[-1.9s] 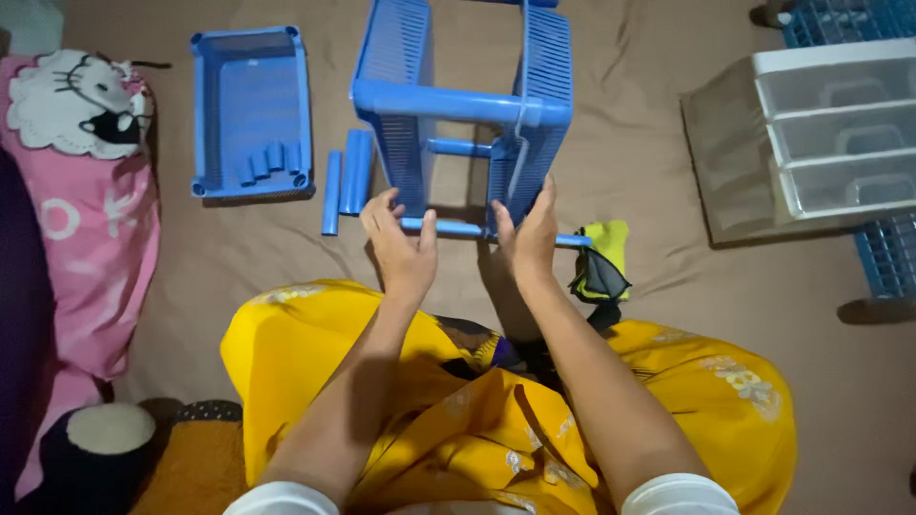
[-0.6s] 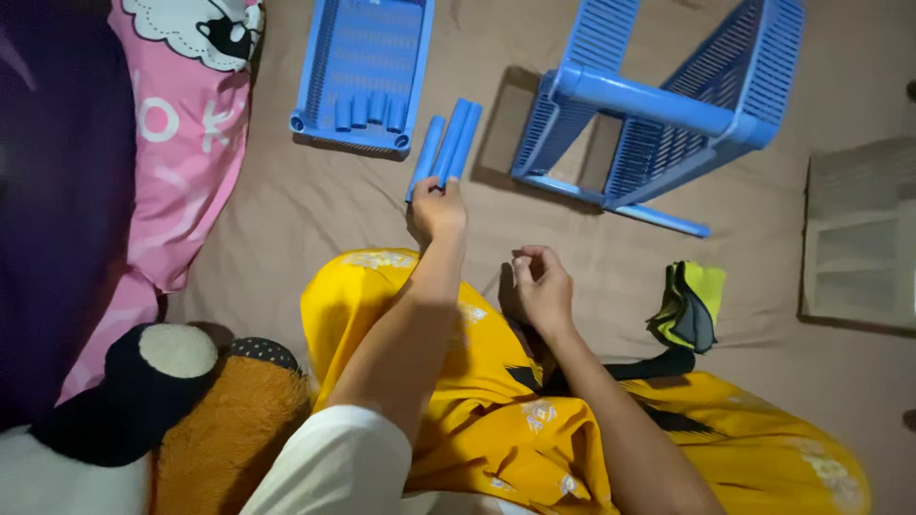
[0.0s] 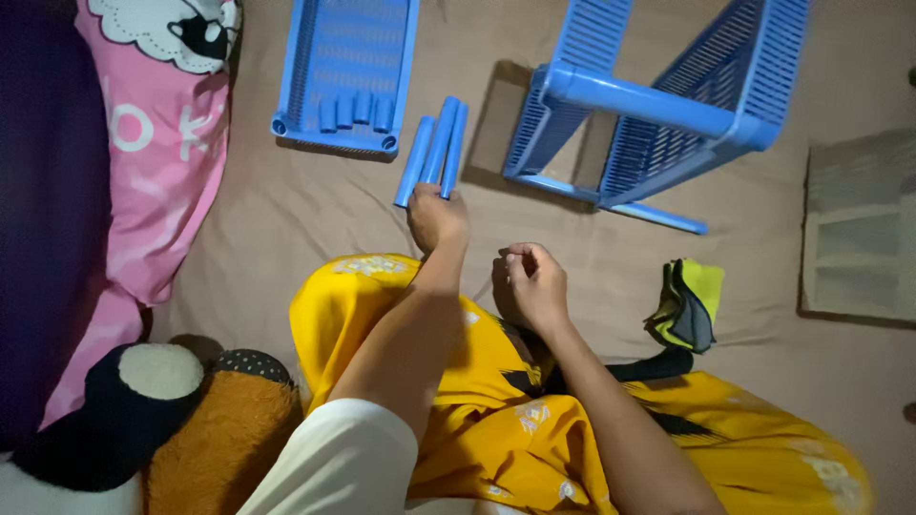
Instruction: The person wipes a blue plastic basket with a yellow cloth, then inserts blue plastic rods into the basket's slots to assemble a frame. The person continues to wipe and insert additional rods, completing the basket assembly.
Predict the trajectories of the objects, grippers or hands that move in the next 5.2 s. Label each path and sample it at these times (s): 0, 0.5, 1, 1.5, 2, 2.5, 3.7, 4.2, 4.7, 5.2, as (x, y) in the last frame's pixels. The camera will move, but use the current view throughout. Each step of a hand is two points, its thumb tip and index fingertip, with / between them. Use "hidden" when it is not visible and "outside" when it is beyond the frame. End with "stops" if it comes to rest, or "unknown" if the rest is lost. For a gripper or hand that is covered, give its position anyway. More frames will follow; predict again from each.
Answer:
blue plastic rod: (437, 143) (506, 225) (579, 273) (574, 285) (576, 322) (565, 316) (574, 309) stops
yellow and gray cloth: (687, 303) (687, 303) (674, 285) (635, 293) (628, 280) (601, 288) (623, 279) (602, 285) (588, 299) (606, 282)
left hand: (451, 194)/(437, 191) (515, 274)/(513, 260) (564, 312)/(560, 302) (553, 297)/(569, 282) (556, 299)/(578, 294) (546, 284)/(559, 319) (555, 289)/(572, 282) (554, 285)/(566, 274) (550, 285)/(568, 289) (554, 286)/(570, 279)
right hand: (511, 255)/(511, 252) (527, 252)/(535, 236) (658, 282)/(679, 264) (649, 323)/(645, 288) (614, 306)/(632, 282) (599, 326)/(595, 292) (613, 306)/(618, 279) (600, 318)/(613, 279) (589, 331)/(590, 295) (603, 315)/(609, 278)

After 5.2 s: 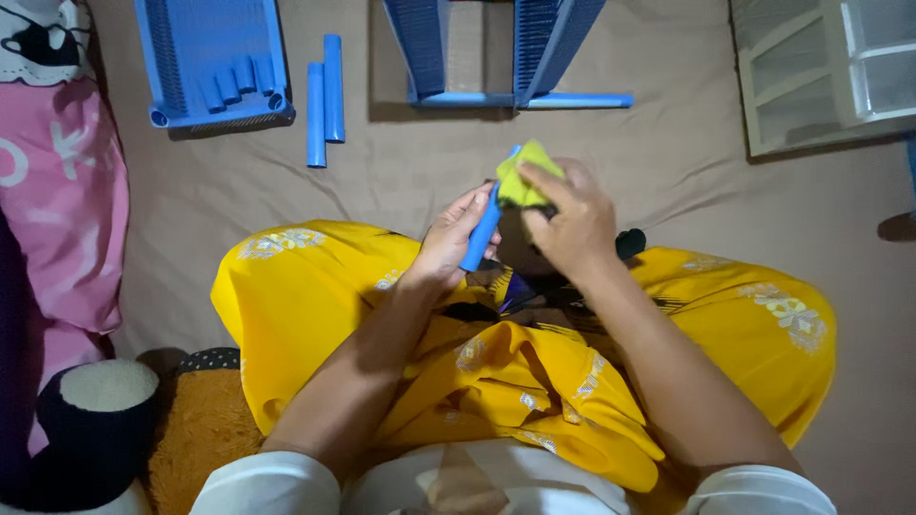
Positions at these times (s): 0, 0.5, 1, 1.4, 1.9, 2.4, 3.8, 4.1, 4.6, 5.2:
yellow and gray cloth: (527, 177) (503, 209) (526, 184) (525, 186) (513, 203) (504, 213) (502, 209) (499, 217) (526, 181) (597, 195)
left hand: (480, 198)/(499, 186) (468, 192)/(490, 180) (478, 195)/(497, 187) (485, 201)/(496, 187) (482, 201)/(496, 187) (478, 193)/(498, 198) (470, 190)/(488, 177) (466, 184)/(481, 173) (484, 194)/(502, 188) (498, 213)/(512, 191)
right hand: (528, 212)/(521, 171) (507, 240)/(493, 206) (530, 217)/(521, 180) (528, 217)/(519, 178) (519, 236)/(505, 198) (508, 243)/(496, 207) (507, 238)/(495, 202) (503, 250)/(487, 216) (527, 214)/(521, 177) (593, 201)/(603, 171)

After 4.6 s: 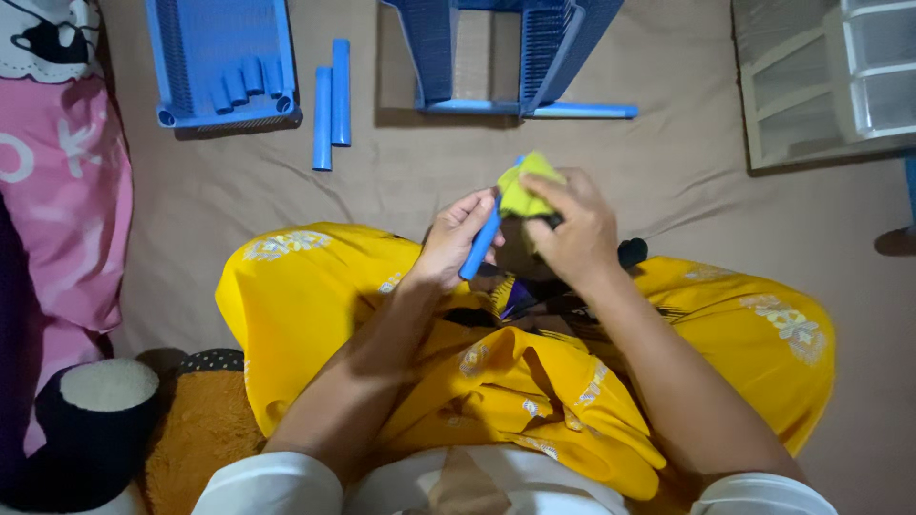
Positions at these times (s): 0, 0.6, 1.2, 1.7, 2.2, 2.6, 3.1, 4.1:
blue plastic basket rack: (494, 43) (494, 43) (494, 43) (494, 43) (494, 43) outside (495, 6) (498, 11)
blue plastic rod: (491, 222) (504, 223) (541, 222) (566, 196) (736, 121) (710, 94) (697, 94) (682, 96)
yellow and gray cloth: (528, 187) (598, 202) (615, 216) stops
left hand: (487, 199)/(504, 194) (500, 219)/(514, 196) (523, 247)/(523, 211) (510, 204)/(505, 168) (605, 68)/outside (559, 101)/(550, 51) (568, 107)/(562, 58) (570, 116)/(566, 69)
right hand: (529, 220)/(524, 183) (594, 208)/(605, 179) (558, 214)/(555, 200) (602, 199)/(603, 182) (779, 135)/(791, 122) (757, 97)/(769, 83) (740, 91)/(753, 77) (725, 89)/(741, 77)

